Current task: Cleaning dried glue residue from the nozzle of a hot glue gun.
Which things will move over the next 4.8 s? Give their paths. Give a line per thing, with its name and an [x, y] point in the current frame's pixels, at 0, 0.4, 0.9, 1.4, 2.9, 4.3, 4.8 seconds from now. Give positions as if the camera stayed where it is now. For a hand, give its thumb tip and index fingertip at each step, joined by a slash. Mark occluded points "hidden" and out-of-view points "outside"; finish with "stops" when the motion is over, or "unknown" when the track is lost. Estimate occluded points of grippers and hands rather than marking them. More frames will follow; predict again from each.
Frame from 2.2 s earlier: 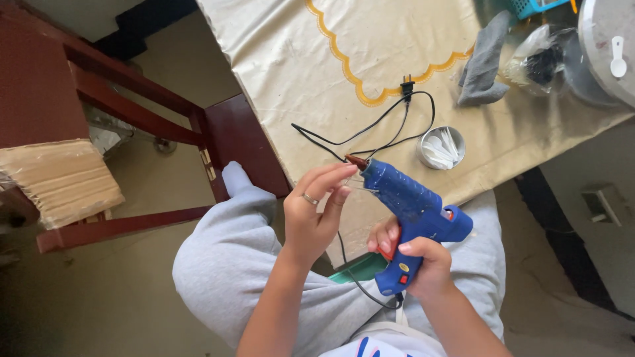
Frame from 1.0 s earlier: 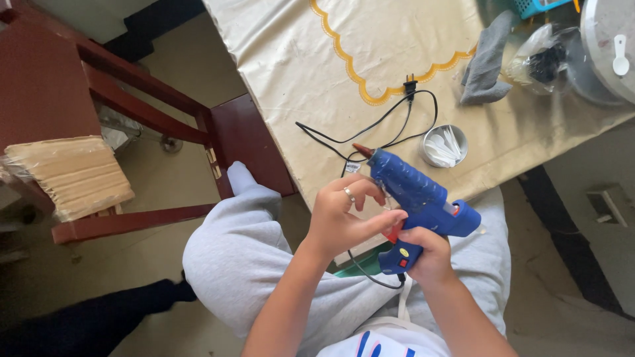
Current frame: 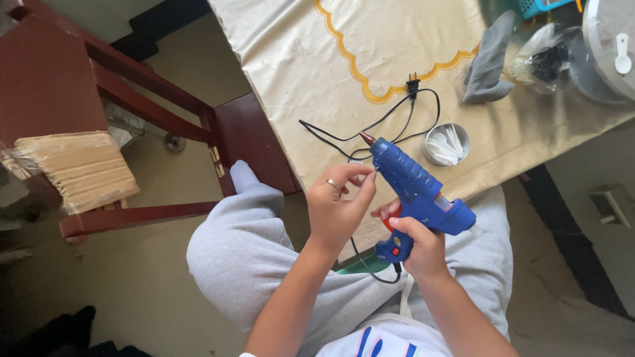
blue hot glue gun: [417, 195] [420, 197] [426, 196] [457, 188] [441, 201] [445, 204] [436, 203]
left hand: [371, 177]/[369, 171] [364, 170]/[363, 168] [369, 174]/[368, 172] [377, 179]/[371, 174] [378, 196]/[382, 186] [382, 200]/[382, 189] [384, 185]/[389, 182]
right hand: [396, 222]/[393, 210] [400, 224]/[396, 210] [410, 221]/[404, 206] [441, 217]/[431, 206] [426, 231]/[418, 218] [437, 240]/[426, 228] [419, 234]/[412, 220]

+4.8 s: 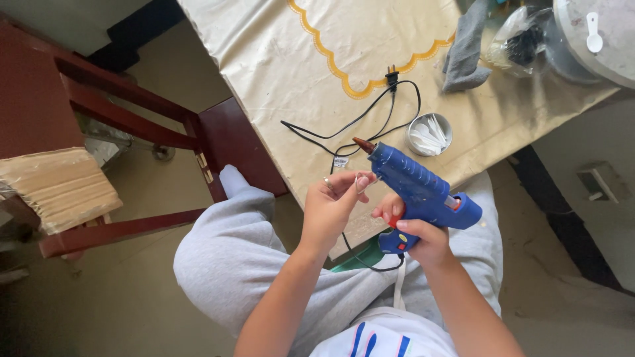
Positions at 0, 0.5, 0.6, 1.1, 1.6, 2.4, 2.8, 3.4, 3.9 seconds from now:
blue hot glue gun: [419, 194] [420, 186] [420, 185] [418, 185] [418, 185] [408, 199] [414, 199] [411, 197] [402, 198]
left hand: [366, 179]/[372, 176] [360, 180]/[360, 172] [361, 180]/[361, 172] [363, 182]/[361, 174] [359, 181]/[359, 175] [371, 199]/[370, 201] [381, 208]/[381, 198] [371, 190]/[373, 189] [351, 175]/[351, 171]
right hand: [404, 227]/[397, 213] [413, 215]/[403, 207] [419, 209]/[409, 204] [417, 208]/[407, 204] [412, 208]/[403, 204] [425, 209]/[415, 214] [429, 211]/[418, 214] [420, 210]/[411, 214] [409, 213]/[399, 216]

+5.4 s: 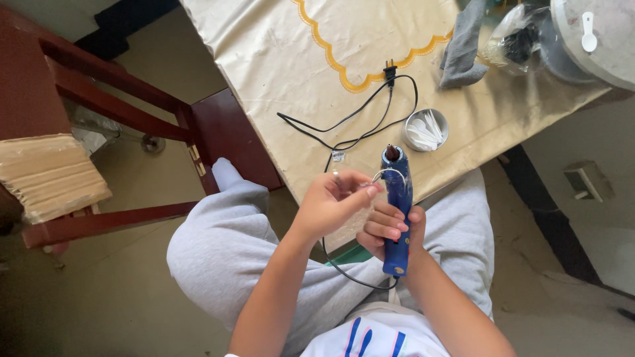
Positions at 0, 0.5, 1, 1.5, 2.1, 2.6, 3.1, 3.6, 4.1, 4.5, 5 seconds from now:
left hand: [372, 191]/[376, 192] [361, 181]/[361, 172] [353, 178]/[354, 176] [350, 188]/[350, 186] [353, 193]/[358, 199] [366, 186]/[373, 182] [287, 155]/[284, 154] [262, 154]/[252, 148] [368, 187]/[364, 178] [340, 167]/[344, 158] [348, 179]/[354, 170]

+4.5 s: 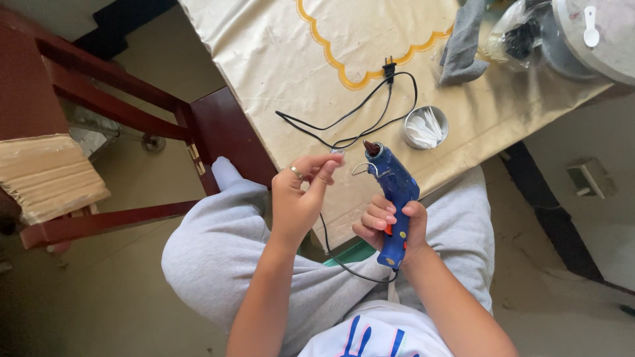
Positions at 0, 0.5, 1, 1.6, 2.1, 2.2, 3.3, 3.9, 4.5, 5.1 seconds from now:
left hand: [336, 165]/[340, 157] [344, 177]/[350, 168] [332, 177]/[336, 177] [262, 151]/[266, 184] [348, 175]/[345, 152] [357, 180]/[354, 158] [348, 176]/[349, 166] [347, 178]/[349, 170] [347, 183]/[348, 178] [350, 189]/[353, 186]

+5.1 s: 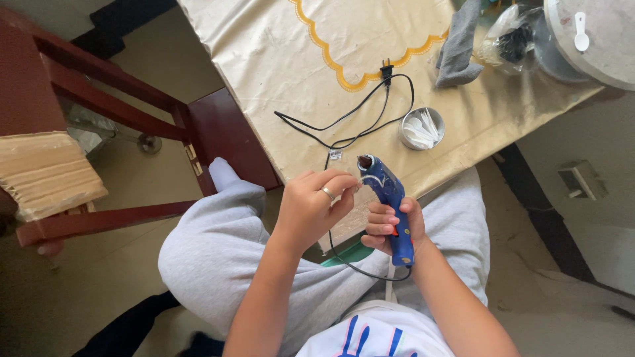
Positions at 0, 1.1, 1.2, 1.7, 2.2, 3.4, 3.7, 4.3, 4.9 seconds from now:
blue hot glue gun: [392, 199] [400, 201] [400, 204] [390, 208] [405, 198] [410, 195] [404, 199] [406, 199] [390, 170]
left hand: [350, 190]/[353, 186] [341, 193]/[339, 184] [339, 198]/[335, 188] [315, 205]/[331, 192] [337, 187]/[346, 179] [347, 183]/[357, 180] [350, 202]/[359, 195] [349, 200]/[356, 194] [313, 182]/[299, 170]
right hand: [405, 208]/[397, 213] [400, 230]/[388, 221] [399, 233]/[389, 222] [389, 238]/[379, 225] [406, 227]/[395, 219] [407, 226]/[398, 218] [402, 230]/[392, 218] [405, 231]/[399, 222] [383, 187]/[388, 179]

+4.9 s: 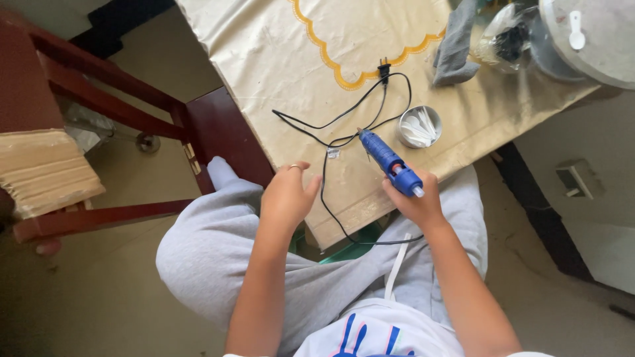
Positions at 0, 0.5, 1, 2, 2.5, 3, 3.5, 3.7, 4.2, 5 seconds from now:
blue hot glue gun: [392, 167] [392, 163] [391, 141] [386, 159] [381, 159] [381, 157] [386, 157] [385, 164] stops
left hand: [316, 178]/[301, 165] [323, 179]/[311, 165] [326, 183]/[316, 167] [337, 175]/[325, 167] [337, 176]/[328, 161] [337, 179]/[328, 163] [341, 179]/[334, 149] [349, 174]/[346, 142] [360, 176]/[354, 154] [367, 181]/[370, 169]
right hand: [385, 184]/[390, 176] [386, 180]/[388, 173] [383, 162]/[384, 154] [381, 177]/[380, 171] [379, 177]/[378, 170] [378, 176]/[378, 168] [379, 177]/[381, 168] [377, 183]/[380, 173] [376, 186]/[380, 175] [389, 188]/[392, 178]

